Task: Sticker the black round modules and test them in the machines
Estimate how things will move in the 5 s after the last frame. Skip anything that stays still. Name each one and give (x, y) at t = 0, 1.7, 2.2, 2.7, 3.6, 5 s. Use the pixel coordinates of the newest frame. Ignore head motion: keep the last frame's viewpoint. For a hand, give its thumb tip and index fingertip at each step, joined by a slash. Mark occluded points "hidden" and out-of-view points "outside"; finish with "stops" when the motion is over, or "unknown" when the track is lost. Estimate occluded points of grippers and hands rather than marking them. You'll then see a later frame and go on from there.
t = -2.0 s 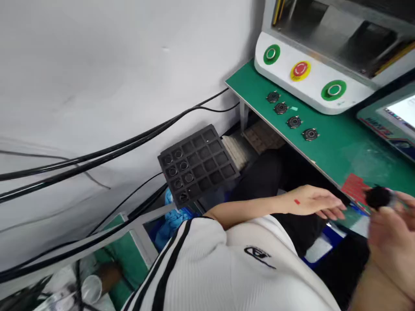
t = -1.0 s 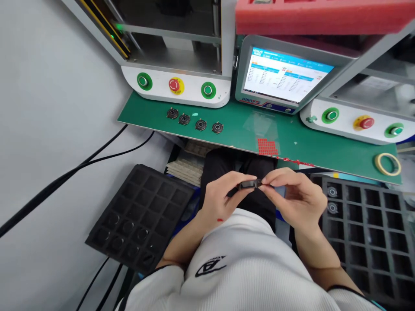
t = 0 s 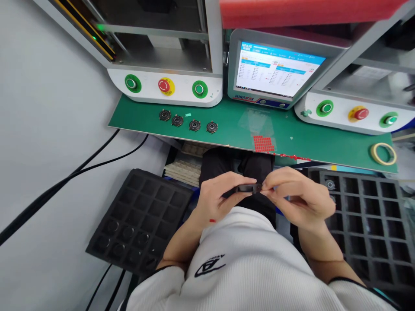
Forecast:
black round module: (249, 187) (270, 170) (397, 218) hidden (336, 222) (332, 222)
right hand: (265, 192)/(272, 202) (270, 199)/(271, 166) (405, 227)/(404, 207) unknown

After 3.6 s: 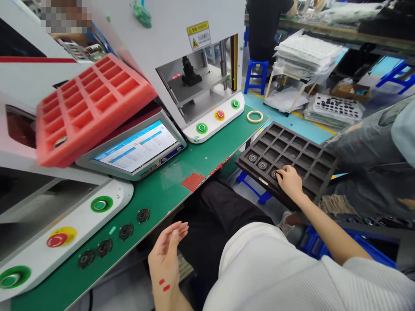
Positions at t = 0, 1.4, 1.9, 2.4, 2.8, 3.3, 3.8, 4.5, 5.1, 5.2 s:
black round module: (276, 175) (268, 181) stops
black round module: outside outside outside outside outside outside outside (143, 310) (142, 307) outside
left hand: (177, 229)/(178, 224) (141, 264)/(149, 261) outside outside outside outside outside/(124, 300) (169, 306)/(124, 302) (171, 306)/(127, 299) outside/(131, 295)
right hand: (276, 173)/(274, 174) (160, 269)/(155, 279) (179, 237)/(183, 230) unknown

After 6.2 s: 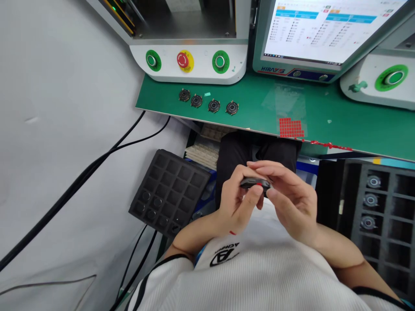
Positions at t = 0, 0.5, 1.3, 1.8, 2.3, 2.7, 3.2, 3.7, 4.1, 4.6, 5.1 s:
black round module: (255, 184) (257, 186) (268, 191) (272, 190) (264, 191) (266, 195) (266, 197) (263, 192) (274, 118) (266, 120) (266, 120)
left hand: (262, 189)/(266, 187) (268, 198)/(270, 185) (272, 202)/(278, 181) (278, 194)/(284, 180) (263, 177)/(271, 191) (265, 177)/(269, 193) (265, 181)/(272, 189) (259, 171)/(268, 187) (251, 138)/(253, 130) (235, 140)/(239, 152) (238, 151)/(240, 172)
right hand: (267, 190)/(261, 174) (271, 189)/(258, 172) (272, 190)/(259, 181) (274, 186)/(262, 184) (264, 218)/(300, 175) (262, 219)/(290, 191) (268, 216)/(291, 197) (257, 209)/(283, 185) (266, 127)/(274, 112) (261, 152)/(273, 145) (247, 185)/(259, 203)

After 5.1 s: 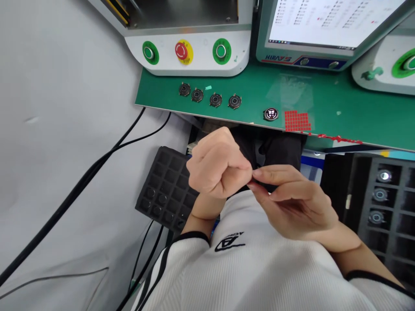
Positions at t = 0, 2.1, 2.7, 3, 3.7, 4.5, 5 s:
black round module: (162, 199) (156, 199) (154, 196) (170, 179) (227, 192) (228, 188) (230, 189)
left hand: (247, 149)/(247, 171) (166, 196)/(161, 195) (163, 193)/(158, 192) (190, 182)/(179, 169) (242, 204)/(235, 178) (242, 200)/(234, 180) (241, 195)/(234, 170)
right hand: (254, 183)/(269, 204) (270, 166)/(305, 162) (271, 167)/(295, 165) (256, 173)/(271, 167) (241, 200)/(262, 194) (238, 196)/(259, 185) (235, 192)/(248, 173)

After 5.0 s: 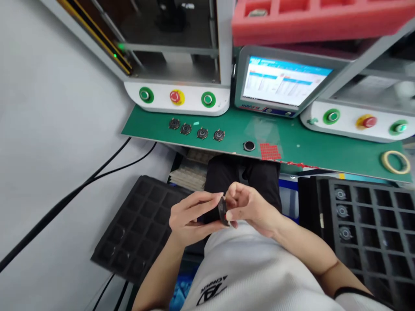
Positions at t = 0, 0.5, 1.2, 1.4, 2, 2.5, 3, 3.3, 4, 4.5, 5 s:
black round module: (223, 211) (237, 190) (243, 197) (246, 198) (256, 211) (258, 217) (256, 211) (256, 212) (278, 228) (279, 231) (272, 199)
left hand: (229, 222)/(222, 197) (233, 180)/(241, 187) (245, 193)/(251, 197) (251, 200)/(257, 200) (257, 219)/(265, 204) (260, 218)/(268, 204) (259, 217)/(265, 203) (260, 217)/(265, 203) (276, 203)/(285, 225) (281, 208)/(291, 216) (261, 176)/(278, 190)
right hand: (224, 218)/(235, 199) (260, 188)/(266, 188) (256, 195)/(253, 185) (252, 199)/(245, 183) (253, 213)/(249, 203) (259, 210)/(253, 212) (258, 209)/(253, 206) (257, 210)/(254, 209) (265, 253)/(310, 214) (268, 255)/(304, 231) (269, 215)/(296, 198)

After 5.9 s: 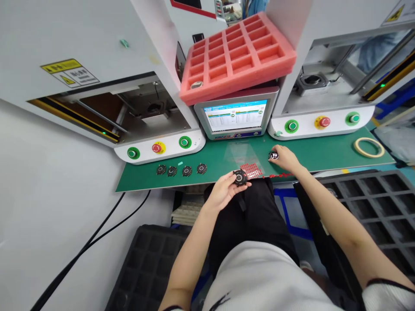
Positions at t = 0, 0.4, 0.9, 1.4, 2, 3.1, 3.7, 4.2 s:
black round module: (274, 155) (275, 158) (275, 158) (274, 157) (259, 154) stops
black round module: (239, 177) (241, 195) (238, 199) (222, 160) (240, 157) stops
black round module: hidden hidden hidden hidden hidden (154, 108) (218, 165) (218, 166)
black round module: (312, 79) (312, 79) (312, 79) (312, 79) (312, 79) (312, 75) (280, 151) hidden
left hand: (240, 173)/(244, 174) (254, 198)/(246, 192) (251, 203)/(238, 184) (224, 154)/(227, 154) (243, 158)/(243, 151) (161, 98)/(150, 100) (220, 169)/(219, 163) (246, 157)/(243, 153)
right hand: (268, 158)/(270, 153) (251, 195)/(238, 184) (247, 200)/(226, 190) (269, 153)/(271, 147) (255, 154)/(256, 148) (307, 73)/(308, 72) (282, 157)/(280, 150) (256, 156)/(256, 149)

